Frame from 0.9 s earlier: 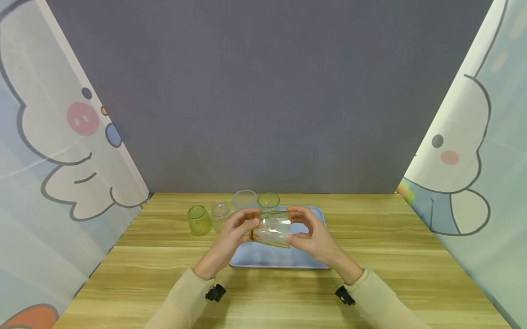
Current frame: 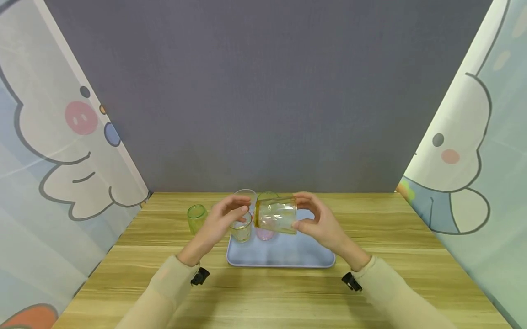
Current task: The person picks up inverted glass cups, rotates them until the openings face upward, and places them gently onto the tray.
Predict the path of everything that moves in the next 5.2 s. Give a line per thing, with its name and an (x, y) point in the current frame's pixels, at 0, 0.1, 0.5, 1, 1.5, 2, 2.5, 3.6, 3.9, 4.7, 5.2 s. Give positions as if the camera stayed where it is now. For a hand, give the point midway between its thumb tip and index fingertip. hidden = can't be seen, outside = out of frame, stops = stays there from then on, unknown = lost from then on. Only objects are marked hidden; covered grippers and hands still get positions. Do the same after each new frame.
amber glass cup: (276, 215) (276, 213) (278, 209) (281, 206) (287, 201) (294, 197) (298, 197) (301, 201) (302, 203) (299, 200) (296, 196)
left hand: (246, 206) (244, 205) (236, 201) (232, 199) (228, 200) (225, 203) (223, 208) (223, 213) stops
right hand: (294, 212) (294, 211) (295, 206) (298, 203) (300, 197) (303, 193) (305, 193) (307, 197) (307, 199) (298, 196) (294, 193)

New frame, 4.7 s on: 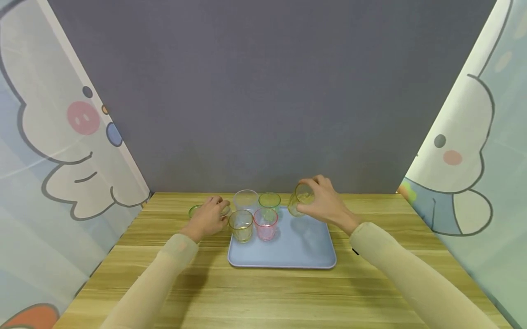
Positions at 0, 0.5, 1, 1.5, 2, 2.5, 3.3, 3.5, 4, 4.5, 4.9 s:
amber glass cup: (301, 200) (297, 197) (295, 199) (294, 203) stops
clear glass cup: (224, 213) (224, 213) (224, 213) (224, 213) (224, 213) (224, 213) (223, 213) (223, 212) (221, 210) (220, 203) (220, 198)
left hand: (224, 214) (225, 214) (225, 214) (225, 214) (225, 214) (225, 214) (225, 212) (224, 210) (220, 205) (219, 199) (220, 194)
right hand: (300, 197) (295, 194) (292, 195) (291, 197) (288, 198) (285, 199) (287, 198) (289, 199) (288, 199) (290, 196) (289, 193)

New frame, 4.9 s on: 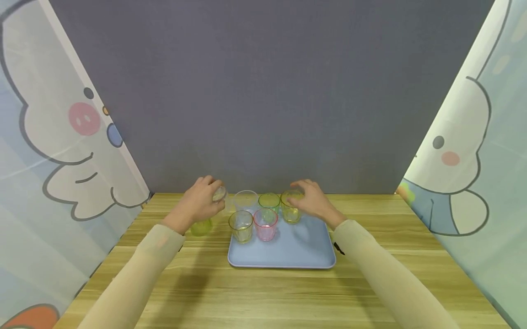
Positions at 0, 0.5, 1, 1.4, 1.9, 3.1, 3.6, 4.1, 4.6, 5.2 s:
clear glass cup: (221, 198) (225, 197) (232, 198) (236, 201) (246, 204) (260, 209) (267, 210) (271, 213) (274, 214) (278, 211)
left hand: (220, 195) (225, 195) (231, 197) (233, 200) (237, 200) (245, 206) (252, 208) (258, 210) (261, 210) (258, 206)
right hand: (289, 194) (287, 196) (288, 199) (287, 202) (286, 204) (282, 207) (282, 209) (286, 211) (287, 212) (291, 209)

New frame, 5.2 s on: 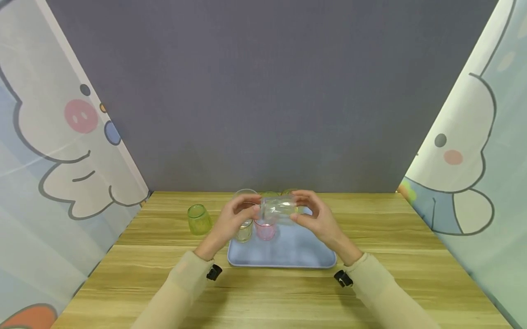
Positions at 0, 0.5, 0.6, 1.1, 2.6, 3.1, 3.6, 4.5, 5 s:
clear glass cup: (278, 210) (284, 205) (286, 204) (292, 203) (312, 202) stops
left hand: (258, 205) (249, 202) (246, 202) (232, 198) (206, 199) (203, 200) (202, 205) (201, 213) (201, 213)
right hand: (292, 208) (298, 202) (299, 201) (302, 200) (314, 200) stops

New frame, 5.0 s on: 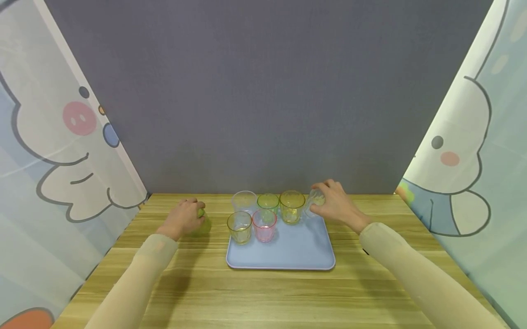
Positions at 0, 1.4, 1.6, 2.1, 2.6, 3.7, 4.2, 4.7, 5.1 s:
green glass cup: (201, 220) (201, 220) (201, 220) (201, 220) (202, 221) (204, 218) (205, 210) (211, 204) (217, 202)
left hand: (200, 215) (201, 215) (201, 215) (201, 215) (201, 214) (201, 211) (201, 204) (207, 200) (213, 197)

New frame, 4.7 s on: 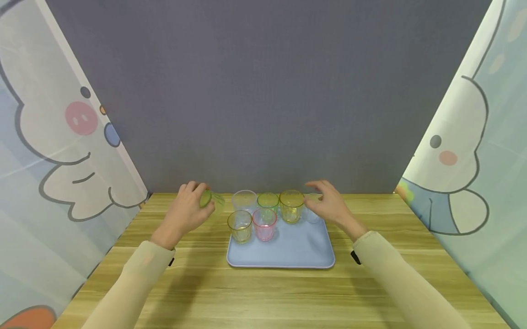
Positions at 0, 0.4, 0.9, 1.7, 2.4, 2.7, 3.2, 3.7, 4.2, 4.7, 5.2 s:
green glass cup: (211, 203) (218, 201) (224, 201) (241, 206) (254, 213) (259, 216) (264, 220) (271, 221) (277, 224) (279, 225) (282, 226)
left hand: (207, 198) (213, 196) (219, 199) (227, 201) (238, 207) (244, 210) (250, 215) (258, 217) (264, 218) (264, 224) (258, 245)
right hand: (306, 194) (304, 196) (301, 201) (296, 206) (288, 210) (283, 216) (279, 218) (283, 218) (289, 220) (291, 222) (295, 221)

